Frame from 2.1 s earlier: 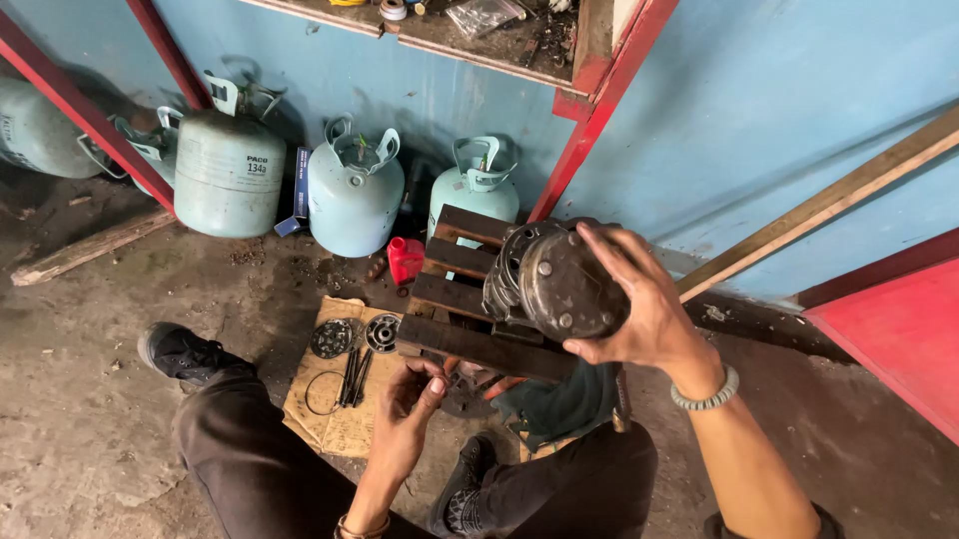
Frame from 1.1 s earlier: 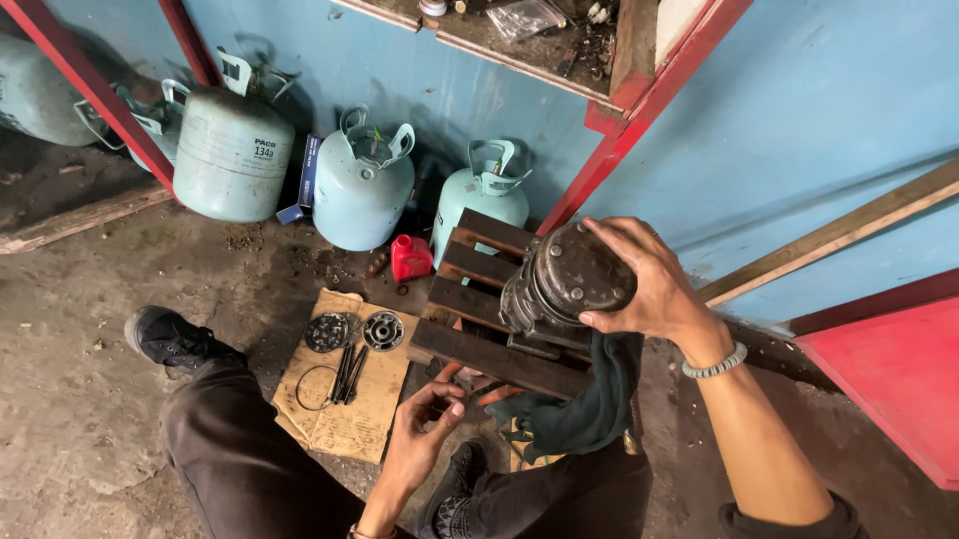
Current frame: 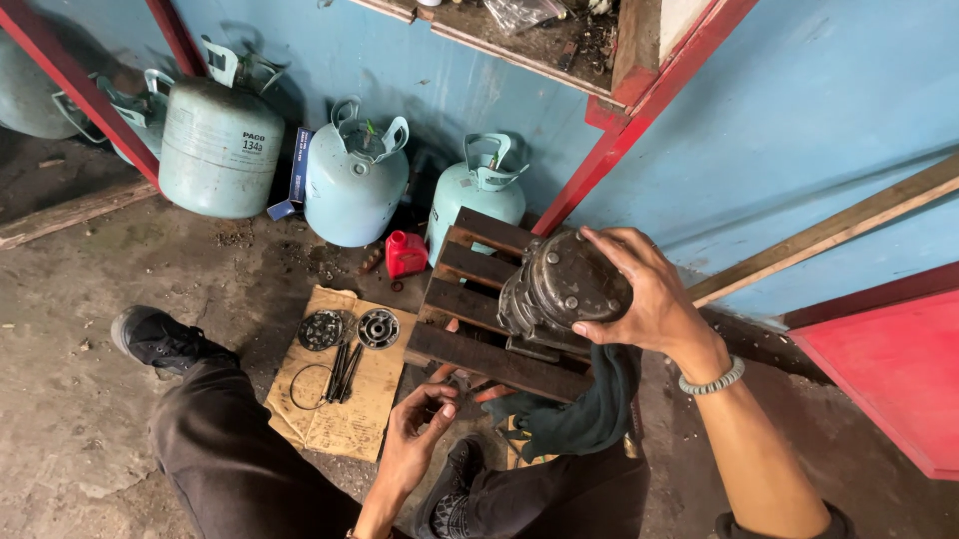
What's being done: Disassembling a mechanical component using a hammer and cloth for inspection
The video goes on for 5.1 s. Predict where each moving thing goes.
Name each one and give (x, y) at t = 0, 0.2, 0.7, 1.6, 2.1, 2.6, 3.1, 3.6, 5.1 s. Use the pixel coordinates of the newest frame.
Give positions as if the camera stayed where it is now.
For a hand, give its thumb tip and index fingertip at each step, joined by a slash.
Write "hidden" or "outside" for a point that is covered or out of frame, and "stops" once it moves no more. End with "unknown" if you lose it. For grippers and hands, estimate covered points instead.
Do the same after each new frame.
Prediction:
left hand: (457, 409)/(458, 402) (457, 409)/(459, 404) (457, 409)/(459, 402) (453, 410)/(456, 402) (452, 409)/(455, 402) (450, 410)/(453, 401) (449, 410)/(452, 399) (446, 409)/(449, 400) (535, 310)/(526, 242)
right hand: (580, 329)/(582, 231) (579, 332)/(582, 233) (576, 327)/(582, 231) (600, 322)/(588, 222) (601, 331)/(569, 239) (607, 330)/(571, 230) (582, 337)/(567, 230) (588, 334)/(568, 234) (570, 343)/(560, 226)

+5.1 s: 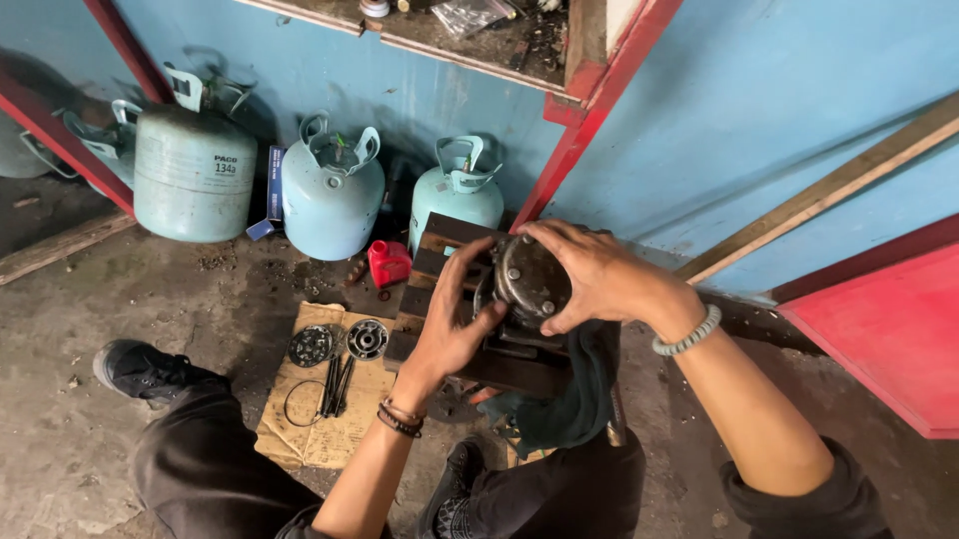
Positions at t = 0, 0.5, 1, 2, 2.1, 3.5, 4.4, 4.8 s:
metal compressor body: (524, 284) (541, 279) (544, 286) (530, 281) (531, 285) (547, 283) stops
dark green cloth: (569, 404) (569, 404) (569, 404) (557, 356) (575, 312) (480, 410) (477, 375) (480, 369)
left hand: (506, 308)/(492, 241) (537, 261)/(538, 216) (537, 271)/(540, 230) (549, 343)/(497, 236) (557, 345)/(502, 242) (464, 357)/(462, 348) (435, 300)/(453, 310) (483, 266)/(496, 238)
right hand: (544, 338)/(526, 222) (560, 269)/(552, 226) (563, 263)/(557, 242) (569, 308)/(585, 273) (564, 322)/(589, 282) (491, 402)/(506, 370) (496, 408)/(504, 347) (488, 404)/(496, 369)

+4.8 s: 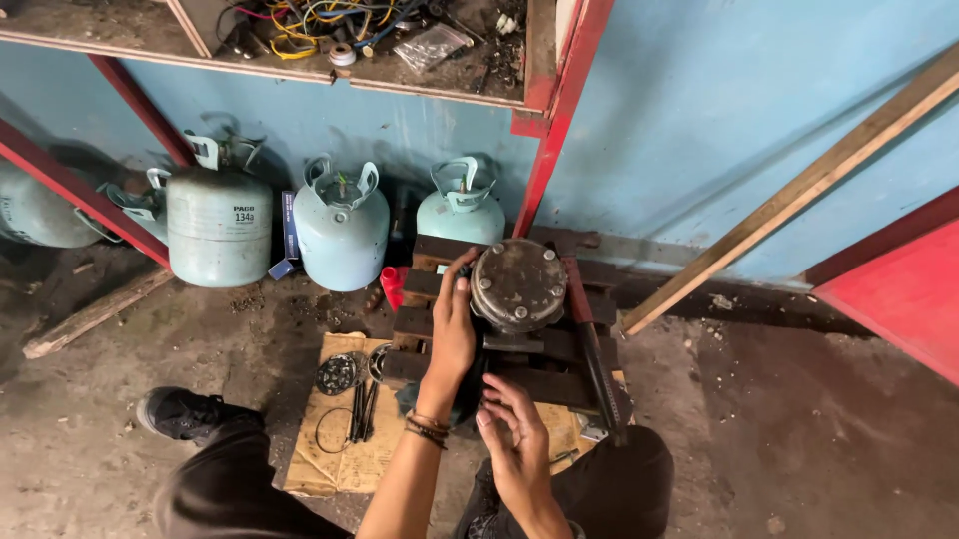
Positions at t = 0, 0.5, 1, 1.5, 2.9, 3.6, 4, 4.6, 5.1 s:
dark green cloth: (468, 382) (476, 361) (518, 397) (556, 382) (547, 381) (481, 385) (429, 335) (469, 340) (466, 345)
left hand: (462, 282)/(476, 254) (460, 341)/(456, 312) (530, 404)/(523, 372) (547, 358)/(472, 272) (537, 366)/(465, 285) (492, 423)/(498, 402) (386, 289)/(410, 285) (467, 242)/(492, 271) (466, 277)/(475, 277)
right hand: (479, 417)/(486, 381) (467, 421)/(480, 389) (518, 407)/(522, 377) (564, 317)/(563, 312) (568, 316)/(567, 315) (481, 411)/(470, 386) (468, 430)/(472, 381) (538, 324)/(572, 288) (530, 325)/(566, 289)

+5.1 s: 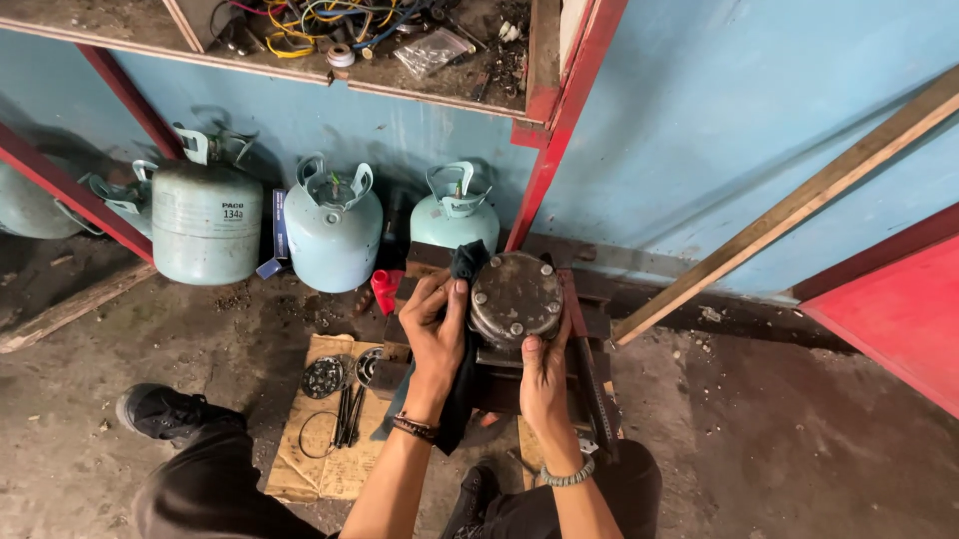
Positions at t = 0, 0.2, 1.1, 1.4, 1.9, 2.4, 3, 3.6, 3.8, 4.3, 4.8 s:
dark green cloth: (462, 352) (463, 359) (467, 340) (434, 357) (448, 363) (456, 367) (454, 392) (450, 390) (452, 390) (447, 390) (444, 387)
left hand: (463, 283)/(472, 283) (462, 291)/(469, 286) (484, 355)/(481, 354) (403, 318)/(422, 334) (479, 239)/(488, 263) (473, 263)/(480, 285) (464, 327)/(452, 347) (449, 326)/(434, 313) (452, 337)/(418, 295) (440, 330)/(421, 292) (437, 360)/(435, 339)
right hand: (526, 332)/(562, 296) (526, 333)/(563, 296) (526, 330)/(562, 297) (521, 330)/(559, 294) (519, 326)/(561, 288) (522, 329)/(561, 291) (522, 329)/(560, 290) (528, 378)/(541, 355) (523, 387)/(534, 369) (530, 411)/(538, 388) (540, 422)/(547, 402)

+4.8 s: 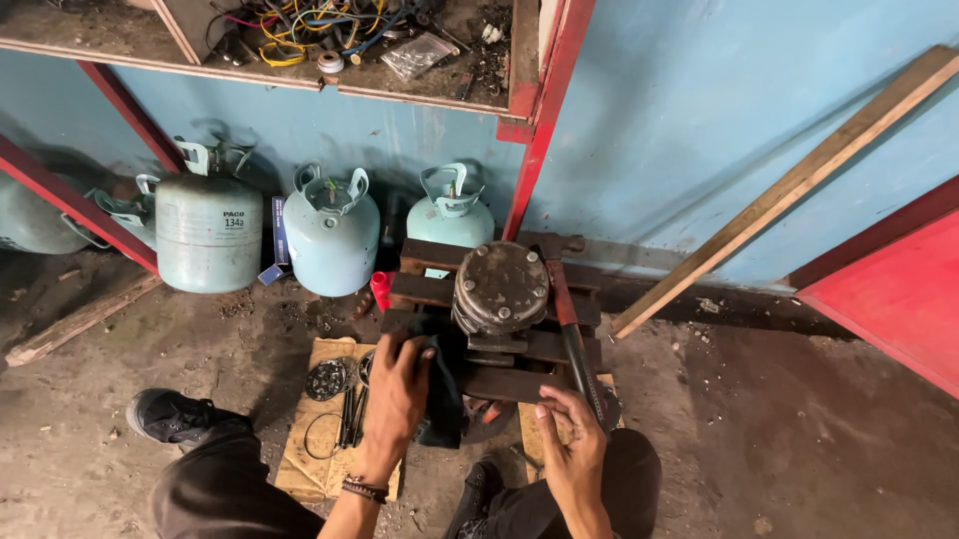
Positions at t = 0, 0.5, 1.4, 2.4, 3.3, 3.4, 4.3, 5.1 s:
dark green cloth: (441, 382) (433, 434) (347, 384) (214, 177) (365, 211) (348, 212) (426, 284) (410, 274)
left hand: (433, 355)/(430, 335) (385, 440)/(412, 434) (397, 390)/(315, 367) (42, 139)/(140, 114) (369, 219)/(337, 180) (346, 206)/(308, 174) (434, 267)/(427, 258) (480, 283)/(463, 273)
right hand: (535, 412)/(541, 392) (462, 484)/(462, 429) (480, 475)/(467, 445) (488, 447)/(481, 397) (388, 258)/(412, 202) (378, 298)/(401, 207) (593, 366)/(588, 326) (553, 263)/(556, 258)

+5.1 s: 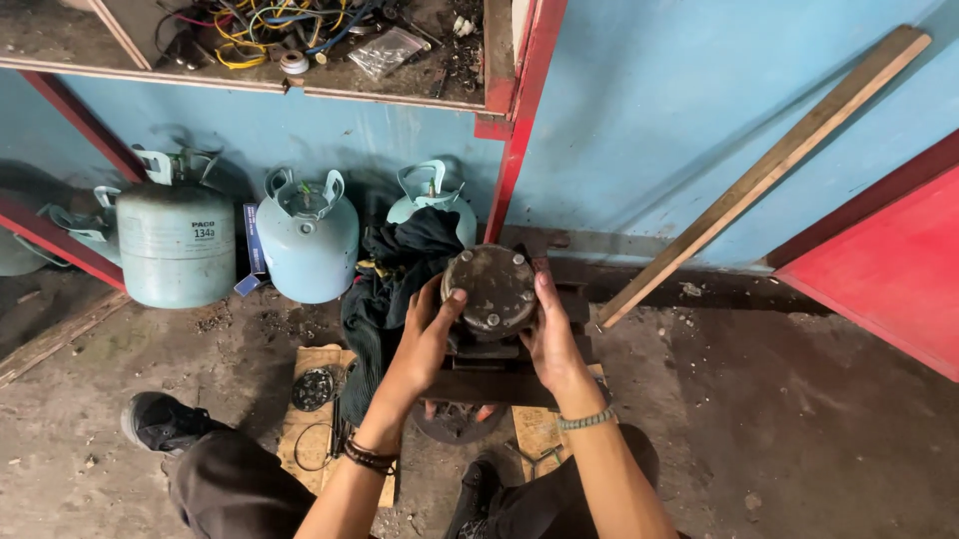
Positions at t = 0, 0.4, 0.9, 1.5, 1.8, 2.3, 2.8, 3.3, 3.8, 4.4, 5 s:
metal compressor body: (489, 296) (489, 296) (489, 299) (495, 296) (498, 301) (503, 309) (505, 309) (508, 299) (526, 294) (513, 291) (502, 283)
left hand: (467, 285)/(448, 275) (452, 282)/(440, 303) (457, 279)/(424, 306) (462, 280)/(428, 294) (466, 286)/(429, 294) (481, 293)/(451, 293) (483, 288)/(455, 283) (479, 276)/(451, 278) (479, 296)/(451, 243) (470, 381)/(451, 274) (463, 350)/(454, 290)
right hand: (540, 261)/(542, 255) (526, 268)/(533, 274) (519, 270)/(530, 279) (525, 274)/(526, 271) (529, 284)/(537, 255) (533, 300)/(538, 259) (541, 303)/(535, 256) (547, 282)/(527, 269) (557, 309)/(544, 208) (535, 383)/(535, 243) (528, 361)/(530, 294)

